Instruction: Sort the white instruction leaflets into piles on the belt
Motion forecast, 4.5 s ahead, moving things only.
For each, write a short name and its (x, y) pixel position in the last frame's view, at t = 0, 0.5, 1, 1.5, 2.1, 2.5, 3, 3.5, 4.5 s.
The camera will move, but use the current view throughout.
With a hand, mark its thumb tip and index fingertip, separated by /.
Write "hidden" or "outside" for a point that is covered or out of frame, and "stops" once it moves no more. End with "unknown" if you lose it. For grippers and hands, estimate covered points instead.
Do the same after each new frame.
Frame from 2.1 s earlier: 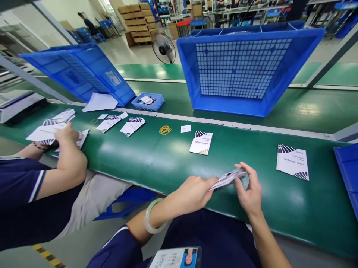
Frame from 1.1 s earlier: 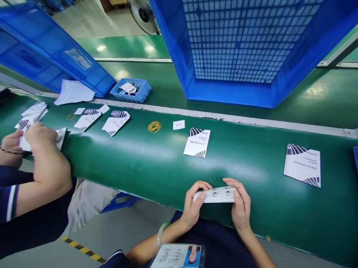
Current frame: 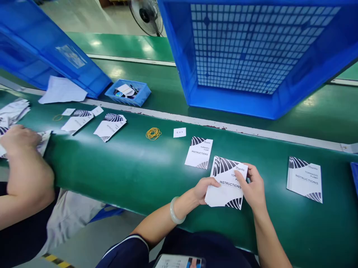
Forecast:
stack of white instruction leaflets: (226, 183) (216, 172) (215, 171) (224, 183) (213, 170) (222, 182) (204, 162) (220, 178) (220, 177)
white instruction leaflet: (228, 182) (249, 180) (244, 173) (244, 173) hidden hidden hidden hidden hidden
white instruction leaflet: hidden hidden hidden (226, 183) (242, 177) (242, 177) hidden hidden hidden
white instruction leaflet: hidden hidden hidden hidden hidden (225, 181) (241, 182) (243, 178) hidden
left hand: (219, 186)/(234, 182) (211, 167)/(226, 165) (210, 166)/(225, 166) (221, 182)/(230, 184) (207, 162)/(224, 161) (221, 178)/(229, 182) (194, 152)/(212, 146) (216, 173)/(230, 176) (217, 174)/(229, 173)
right hand: (235, 172)/(239, 167) (261, 167)/(258, 168) (260, 167)/(270, 159) (241, 171)/(243, 175) (255, 167)/(262, 159) (237, 173)/(241, 180) (248, 168)/(258, 159) (246, 172)/(243, 165) (244, 171)/(243, 167)

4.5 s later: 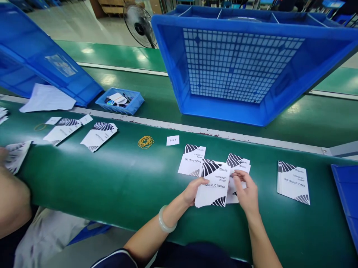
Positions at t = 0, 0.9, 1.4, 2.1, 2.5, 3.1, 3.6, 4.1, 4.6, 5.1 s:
stack of white instruction leaflets: (213, 184) (211, 183) (209, 181) (218, 190) (215, 188) (214, 185) (202, 175) (204, 176) (188, 170) (194, 191)
white instruction leaflet: hidden (237, 183) (229, 179) hidden hidden hidden hidden hidden hidden hidden
white instruction leaflet: hidden hidden (243, 187) (241, 173) (241, 173) hidden hidden hidden hidden hidden
white instruction leaflet: hidden hidden hidden (220, 190) (225, 189) (231, 184) (236, 181) (229, 193) hidden hidden
white instruction leaflet: hidden hidden hidden hidden hidden hidden (213, 170) (238, 175) (224, 191) hidden
left hand: (209, 181)/(222, 180) (208, 181)/(219, 178) (204, 174)/(220, 173) (213, 192)/(223, 187) (213, 185)/(220, 181) (213, 180)/(218, 175) (201, 170)/(205, 162) (200, 171)/(208, 165) (182, 164)/(198, 151) (168, 169)/(215, 176)
right hand: (236, 177)/(235, 173) (246, 175)/(246, 168) (252, 174)/(250, 174) (232, 179)/(233, 185) (238, 178)/(240, 177) (249, 177)/(249, 168) (251, 173)/(255, 164) (255, 178)/(252, 171) (218, 178)/(212, 172) (237, 182)/(234, 173)

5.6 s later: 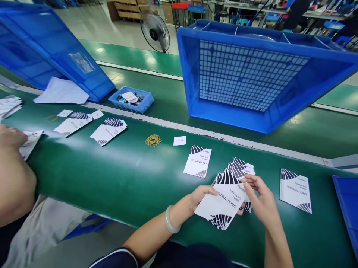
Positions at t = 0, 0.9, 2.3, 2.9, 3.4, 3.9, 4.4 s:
stack of white instruction leaflets: (220, 201) (210, 178) (220, 194) (217, 188) (220, 194) (221, 195) (222, 195)
white instruction leaflet: hidden (247, 188) (249, 177) hidden hidden hidden hidden
white instruction leaflet: hidden hidden (223, 193) (249, 196) (249, 176) hidden hidden
white instruction leaflet: hidden hidden hidden hidden (222, 193) (227, 195) (229, 194)
left hand: (219, 194)/(241, 197) (206, 168)/(222, 164) (219, 189)/(231, 187) (213, 184)/(226, 181) (218, 191)/(230, 186) (219, 191)/(227, 190) (217, 190)/(224, 190)
right hand: (244, 184)/(243, 179) (258, 178)/(259, 173) (239, 182)/(239, 185) (266, 185)/(263, 184) (237, 180)/(238, 185) (242, 183)/(243, 188) (246, 184)/(242, 185)

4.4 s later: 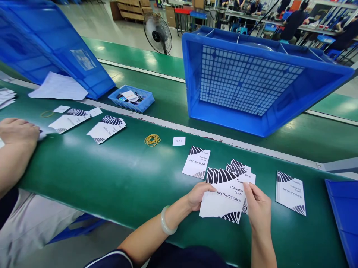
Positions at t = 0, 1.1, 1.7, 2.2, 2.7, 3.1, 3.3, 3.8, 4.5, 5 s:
stack of white instruction leaflets: (220, 196) (212, 185) (219, 198) (213, 187) (220, 195) (216, 184) (217, 186) (218, 186) (195, 171) (147, 180)
white instruction leaflet: hidden (254, 195) (248, 178) hidden hidden hidden hidden hidden hidden hidden
white instruction leaflet: hidden hidden (224, 196) (248, 193) (250, 179) hidden hidden hidden hidden hidden
white instruction leaflet: hidden hidden hidden hidden (226, 195) (255, 195) (241, 197) hidden hidden hidden
left hand: (215, 190)/(222, 191) (209, 177)/(224, 178) (216, 194)/(226, 195) (210, 181)/(226, 178) (217, 194)/(224, 188) (214, 178)/(219, 174) (216, 178)/(222, 175) (215, 177)/(222, 177) (195, 165)/(197, 166) (151, 172)/(144, 168)
right hand: (243, 185)/(240, 186) (271, 186)/(268, 187) (235, 182)/(236, 182) (263, 181)/(266, 178) (235, 182)/(237, 178) (269, 181)/(268, 180) (246, 180)/(251, 171) (261, 182)/(259, 180) (244, 173)/(246, 164) (233, 174)/(236, 163)

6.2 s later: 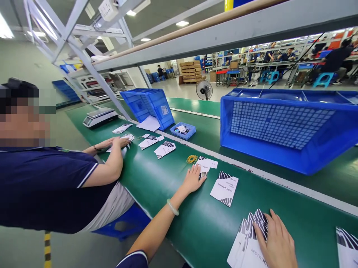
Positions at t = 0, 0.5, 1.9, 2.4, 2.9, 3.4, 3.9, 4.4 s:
second stack of white instruction leaflets: (249, 243) (249, 243) (262, 266) outside (255, 265) (247, 231) (239, 226) (244, 233)
left hand: (206, 177)/(201, 166) outside outside/(253, 249) unknown
right hand: (257, 226)/(264, 216) (256, 222)/(263, 215) (289, 260)/(278, 259) (275, 250)/(269, 265) (268, 241)/(270, 256) (271, 197)/(263, 196) (224, 198)/(225, 183) (214, 184)/(212, 169)

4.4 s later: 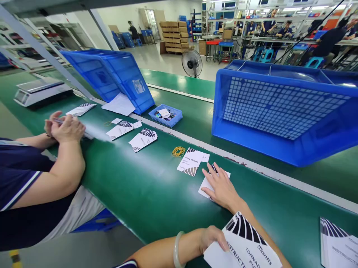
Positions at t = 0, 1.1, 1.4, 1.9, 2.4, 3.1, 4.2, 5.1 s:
second stack of white instruction leaflets: (242, 247) (245, 256) (239, 236) (242, 240) (234, 227) (239, 234) (240, 233) (237, 232)
white instruction leaflet: hidden hidden hidden (247, 240) (270, 245) (271, 217) hidden hidden
white instruction leaflet: hidden hidden hidden hidden hidden (243, 234) (276, 222) hidden
white instruction leaflet: hidden hidden hidden hidden hidden hidden (245, 235) (276, 226)
left hand: (226, 249)/(247, 248) (239, 254)/(272, 267) (239, 235)/(260, 233) (237, 243)/(251, 242) (235, 225)/(249, 227) (235, 237)/(251, 234) (239, 233)/(249, 232) (238, 230)/(249, 233)
right hand: (205, 188)/(204, 169) (241, 177)/(224, 179) (268, 222)/(256, 215) (264, 235)/(262, 235) (289, 237)/(285, 237) (258, 224)/(262, 237) (261, 228)/(274, 251) (265, 230)/(270, 247)

